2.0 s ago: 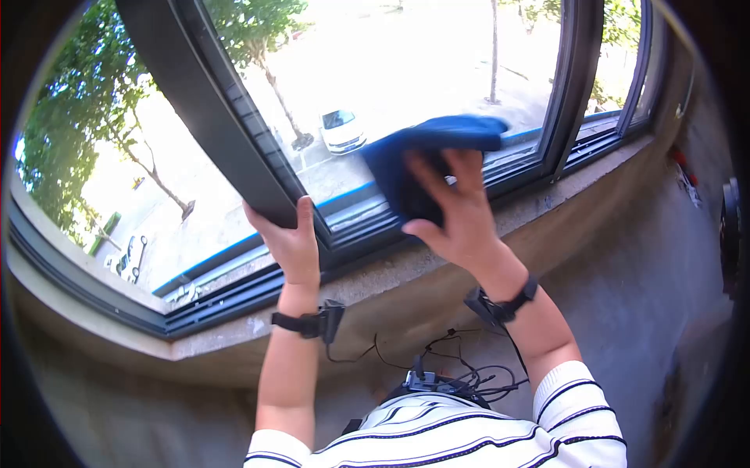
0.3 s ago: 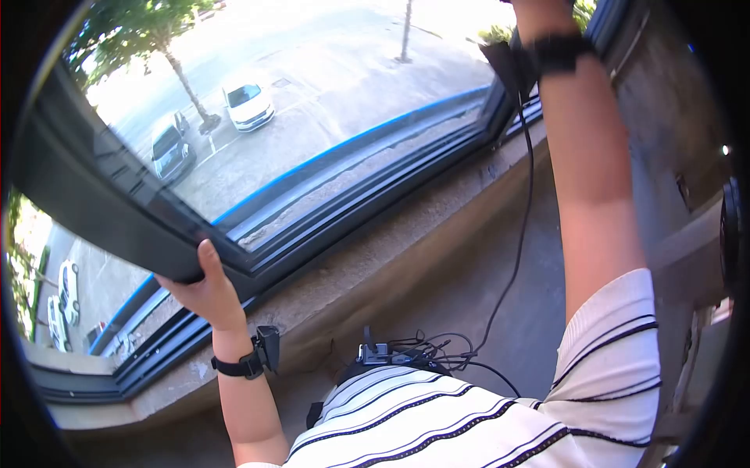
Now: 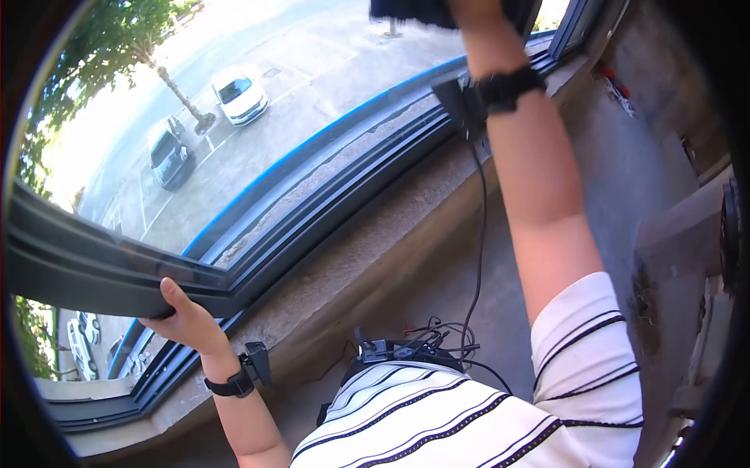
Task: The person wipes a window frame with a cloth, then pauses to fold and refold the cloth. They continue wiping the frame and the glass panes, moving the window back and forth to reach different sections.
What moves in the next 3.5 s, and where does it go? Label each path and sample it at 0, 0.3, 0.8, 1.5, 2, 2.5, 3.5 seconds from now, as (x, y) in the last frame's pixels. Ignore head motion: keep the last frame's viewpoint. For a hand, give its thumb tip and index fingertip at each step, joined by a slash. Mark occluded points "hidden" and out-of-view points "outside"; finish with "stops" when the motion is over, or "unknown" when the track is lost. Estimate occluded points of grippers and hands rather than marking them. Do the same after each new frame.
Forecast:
blue cloth: (420, 9) (462, 65) (301, 206) (437, 126) (373, 193) (390, 162) (275, 279)
dark-framed sliding window pane: (264, 111) (266, 94) (266, 61) (270, 83) (264, 66) (228, 120) (102, 283)
left hand: (161, 276)/(143, 282) (157, 276)/(139, 287) (151, 275)/(129, 288) (153, 276)/(132, 289) (155, 272)/(131, 286) (170, 270)/(143, 283) (119, 359)/(96, 371)

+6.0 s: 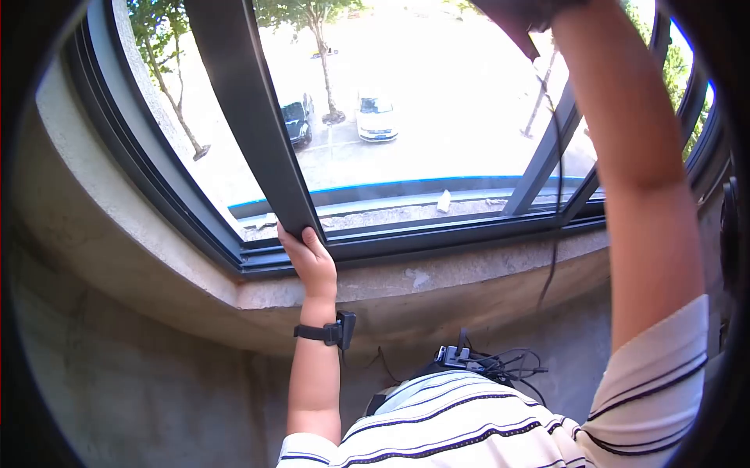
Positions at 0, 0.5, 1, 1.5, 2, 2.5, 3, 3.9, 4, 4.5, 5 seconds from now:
blue cloth: hidden (387, 199) (413, 21) (370, 295) (515, 314) (552, 353) (603, 346) (560, 344) (559, 346) (583, 362) (593, 378)
dark-framed sliding window pane: hidden (482, 70) (462, 80) (649, 236) stops

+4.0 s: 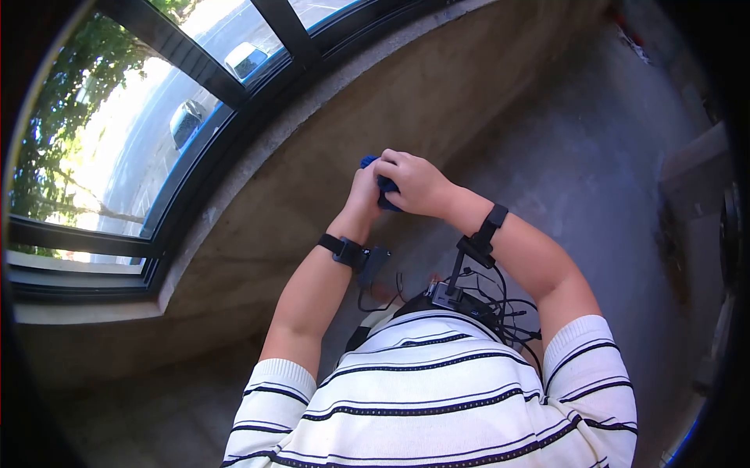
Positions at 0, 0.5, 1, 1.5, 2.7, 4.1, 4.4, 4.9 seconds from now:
blue cloth: (382, 184) (417, 187) (410, 210) (438, 222) (387, 213) (397, 209) (383, 203) (411, 229)
left hand: (383, 155)/(392, 159) (380, 174)/(392, 163) (392, 194)/(404, 167) (403, 226)/(390, 216) (276, 240)/(266, 199) (298, 240)/(299, 228) (309, 229)/(308, 222) (368, 230)/(349, 198)
right hand: (386, 188)/(380, 170) (447, 157)/(444, 149) (422, 201)/(418, 172) (441, 177)/(447, 164) (489, 136)/(484, 129) (488, 145)/(485, 141) (451, 159)/(449, 167) (413, 209)/(409, 192)

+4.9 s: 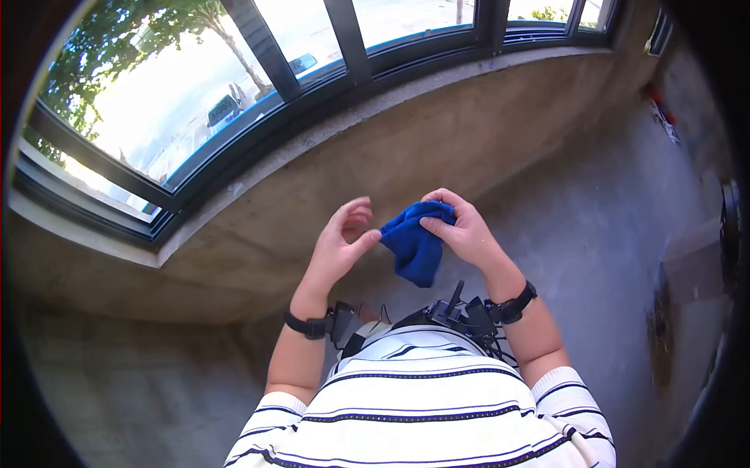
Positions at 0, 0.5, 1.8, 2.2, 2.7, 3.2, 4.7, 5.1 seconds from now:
blue cloth: (416, 238) (422, 234) (355, 253) (369, 243) (247, 233) (251, 132) hidden outside
dark-framed sliding window pane: (187, 53) (187, 53) (187, 53) (187, 53) (187, 53) (187, 53) hidden (174, 43)
left hand: (378, 231)/(368, 202) (389, 247)/(385, 230) (368, 203)/(356, 195) (361, 258)/(363, 235) (198, 258)/(198, 247) (143, 199)/(136, 195) unknown
right hand: (421, 221)/(421, 206) (438, 215)/(439, 193) (392, 215)/(376, 223) (377, 224)/(348, 215) (232, 223)/(230, 206) (242, 108)/(237, 103) unknown

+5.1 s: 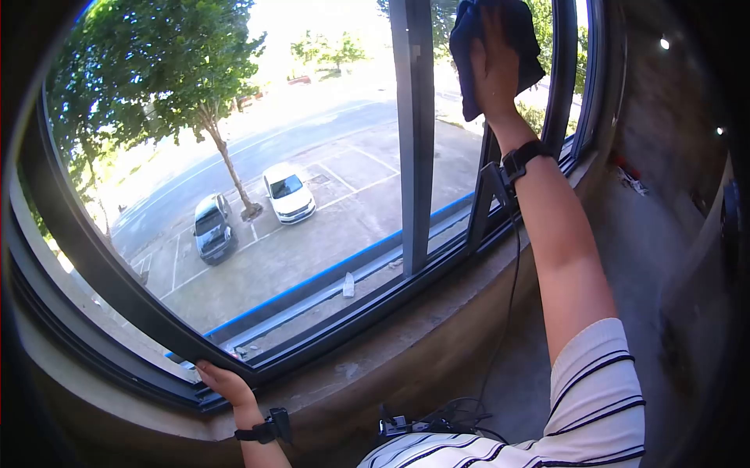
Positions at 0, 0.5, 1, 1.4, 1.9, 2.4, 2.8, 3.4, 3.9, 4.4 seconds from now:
blue cloth: (497, 49) (474, 215) (367, 107) (161, 244) (443, 162) (393, 232) (290, 331) (470, 228) (391, 79) (159, 248)
dark-framed sliding window pane: (270, 146) (269, 159) (276, 177) (276, 172) (279, 175) (283, 185) (289, 194) (300, 209) (266, 208) (256, 189)
right hand: (475, 42)/(483, 9) (456, 214)/(471, 184) (313, 116)/(330, 48) (162, 290)/(131, 280) (400, 175)/(405, 132) (345, 251)/(365, 200) (294, 347)/(280, 339) (443, 237)/(450, 210) (331, 28)/(341, 18) (150, 282)/(107, 264)

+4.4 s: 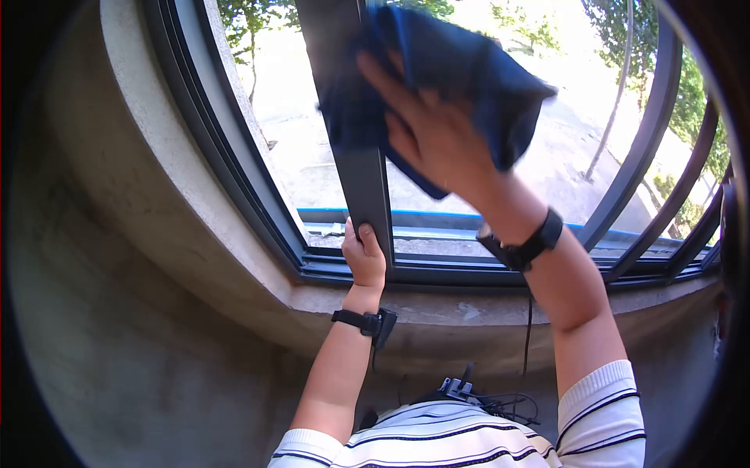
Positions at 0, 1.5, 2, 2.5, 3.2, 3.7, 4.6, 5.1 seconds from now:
blue cloth: (436, 96) (615, 117) (652, 177) (673, 197) (614, 73) (180, 33) (288, 234) (345, 223)
dark-framed sliding window pane: (551, 111) (557, 149) (622, 172) (634, 173) (647, 159) stops
left hand: (363, 221)/(366, 218) (411, 223)/(408, 219) (505, 230)/(493, 227) (536, 242)/(523, 225) (199, 196)/(159, 185) stops
right hand: (391, 120)/(363, 75) (593, 106)/(584, 72) (645, 161)/(654, 140) (665, 180)/(674, 163) (586, 77)/(608, 41) (174, 5)/outside (291, 247)/(275, 230) (383, 192)/(348, 180)

